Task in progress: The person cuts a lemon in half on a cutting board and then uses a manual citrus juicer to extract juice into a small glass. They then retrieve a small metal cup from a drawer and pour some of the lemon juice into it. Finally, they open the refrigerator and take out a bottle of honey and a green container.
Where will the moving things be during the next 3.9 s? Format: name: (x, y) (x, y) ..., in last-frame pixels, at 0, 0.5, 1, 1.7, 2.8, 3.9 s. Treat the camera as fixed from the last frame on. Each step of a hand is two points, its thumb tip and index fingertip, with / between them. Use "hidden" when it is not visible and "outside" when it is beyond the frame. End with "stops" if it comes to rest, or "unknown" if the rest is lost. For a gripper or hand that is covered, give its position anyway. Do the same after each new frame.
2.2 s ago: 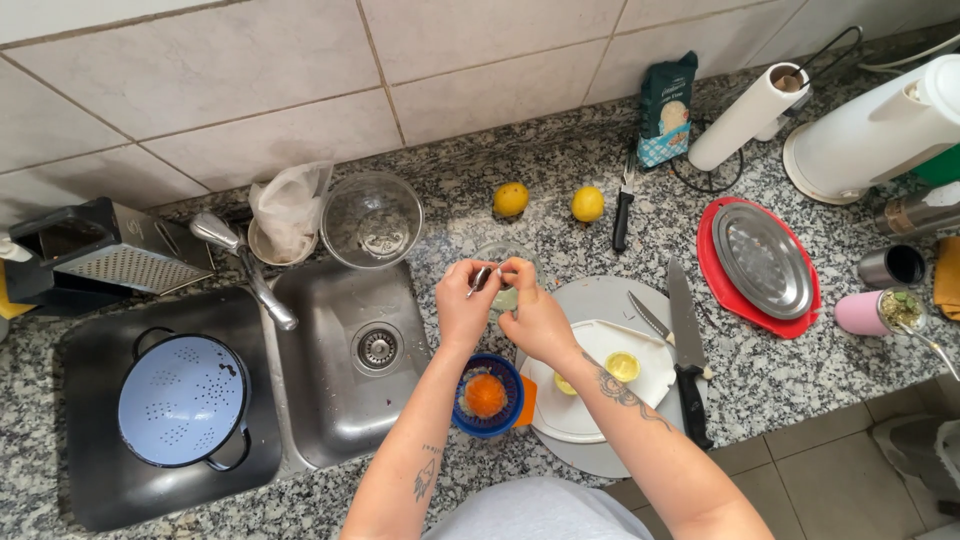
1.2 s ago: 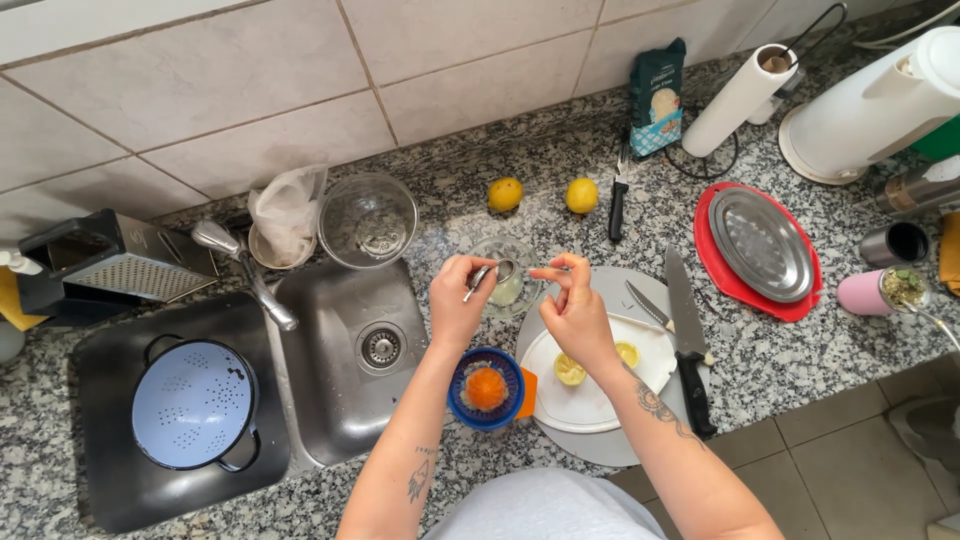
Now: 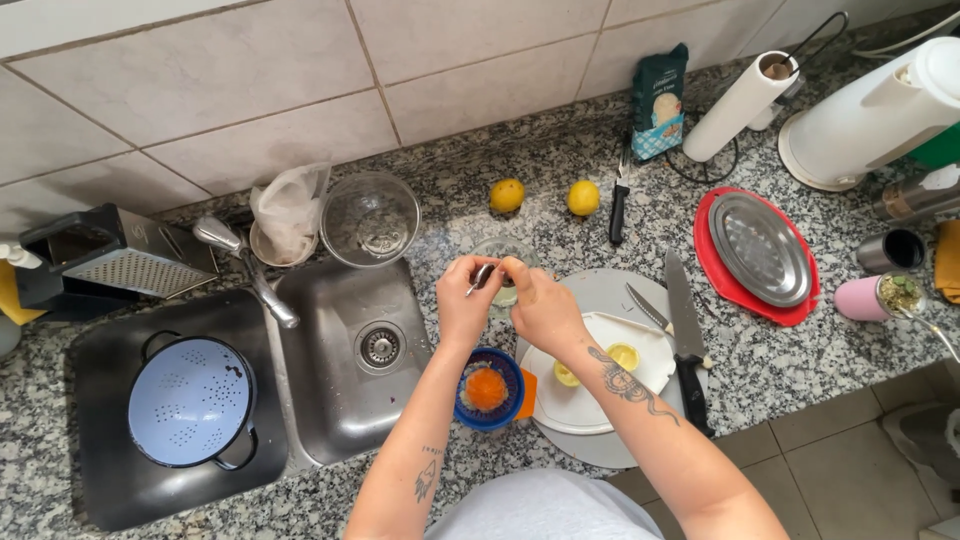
blue and orange citrus juicer: (486, 390) (486, 390) (486, 390) (486, 390) (486, 390) (512, 273)
left hand: (499, 271)/(497, 266) (501, 273)/(498, 268) (488, 270)/(485, 267) (476, 278)/(471, 275) (470, 292)/(464, 287) (481, 285)/(483, 283)
right hand: (523, 304)/(503, 262) (525, 307)/(505, 269) (531, 305)/(515, 273) (556, 325)/(579, 295) (531, 404)/(550, 373) (577, 244)/(610, 205)

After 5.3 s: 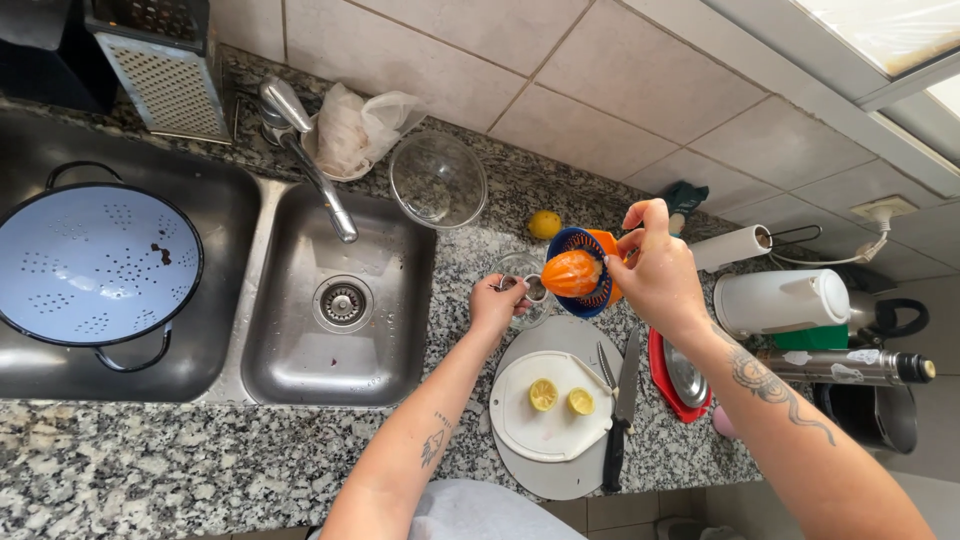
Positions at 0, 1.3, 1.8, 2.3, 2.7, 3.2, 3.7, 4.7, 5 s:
small metal measuring spoon: (528, 287) (515, 285) (518, 288) (544, 285) (543, 285) (489, 278) (356, 278) (321, 281) (348, 270)
blue and orange citrus juicer: (579, 273) (615, 318) (598, 390) (608, 405) (609, 410) (570, 391) (441, 357) (327, 331) (343, 329)
left hand: (526, 285)/(522, 286) (513, 282)/(506, 282) (516, 286)/(513, 286) (540, 283)/(540, 282) (538, 282)/(539, 282) (482, 279)/(475, 274) (349, 281)/(338, 275) (323, 277)/(307, 262) (357, 290)/(347, 258)
right hand: (615, 262)/(629, 226) (655, 343)/(693, 348) (635, 425)/(661, 433) (644, 446)/(672, 458) (646, 450)/(673, 463) (608, 429)/(633, 435) (486, 378)/(513, 371) (347, 345)/(355, 345) (354, 338)/(344, 317)

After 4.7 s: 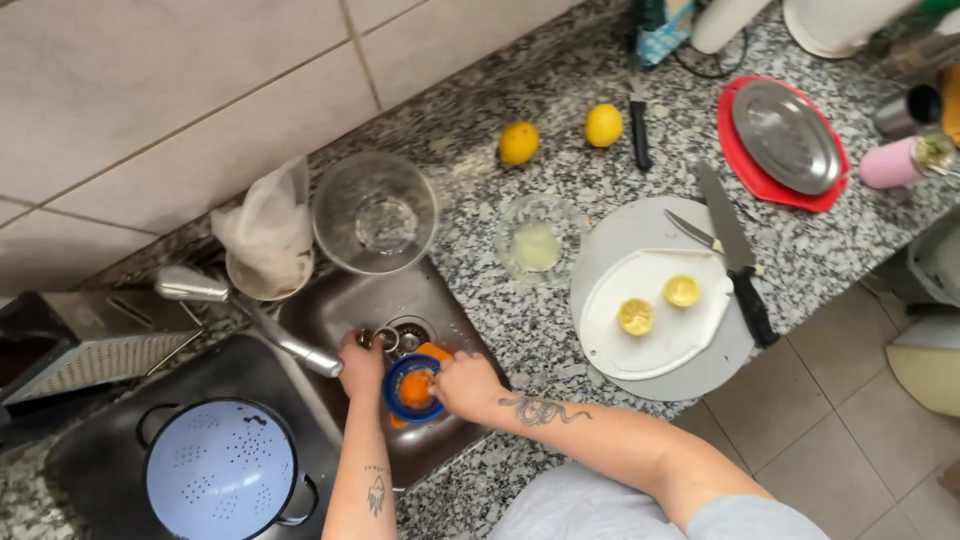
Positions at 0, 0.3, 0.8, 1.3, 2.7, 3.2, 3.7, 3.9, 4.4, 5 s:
blue and orange citrus juicer: (415, 388) (421, 391) (498, 453) (498, 453) hidden hidden hidden hidden hidden hidden
left hand: (380, 336)/(360, 332) (403, 365)/(373, 344) (388, 513)/(367, 448) unknown
right hand: (439, 390)/(445, 383) (434, 396)/(414, 384) outside (559, 508)/(459, 487) outside outside outside outside outside outside

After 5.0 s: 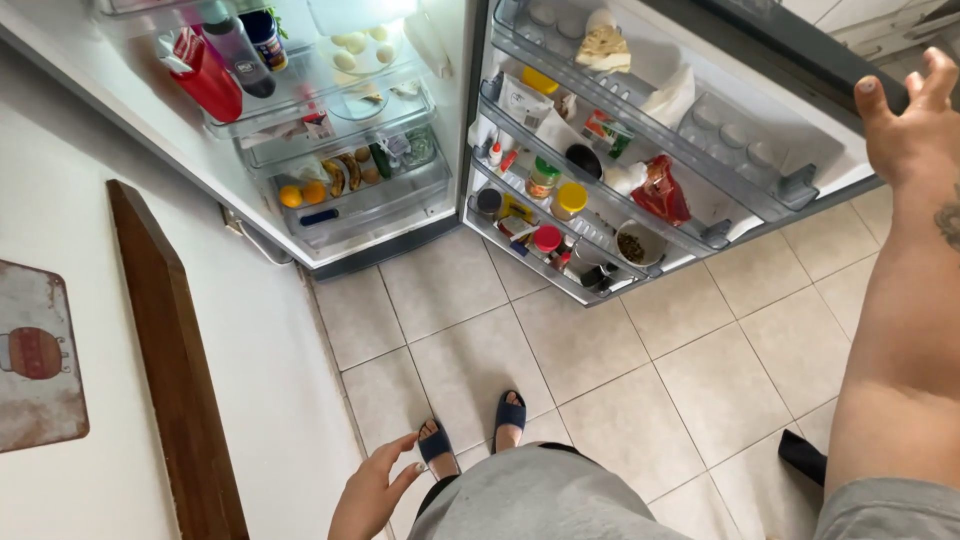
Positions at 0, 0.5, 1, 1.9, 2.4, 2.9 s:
jar with green lid: (543, 177) (543, 177) (523, 170) (447, 297) (396, 383) (455, 392)
honey jar with yellow lid: (569, 201) (569, 201) (569, 201) (559, 205) (553, 280) (657, 335)
left hand: (420, 463)/(418, 436) (527, 217)/(504, 192) (524, 179)/(495, 177) unknown
right hand: (863, 70)/(932, 54) (843, 109)/(903, 69) (840, 124)/(912, 72) (535, 223)/(561, 218) (538, 299)/(558, 264) (625, 365)/(631, 304)

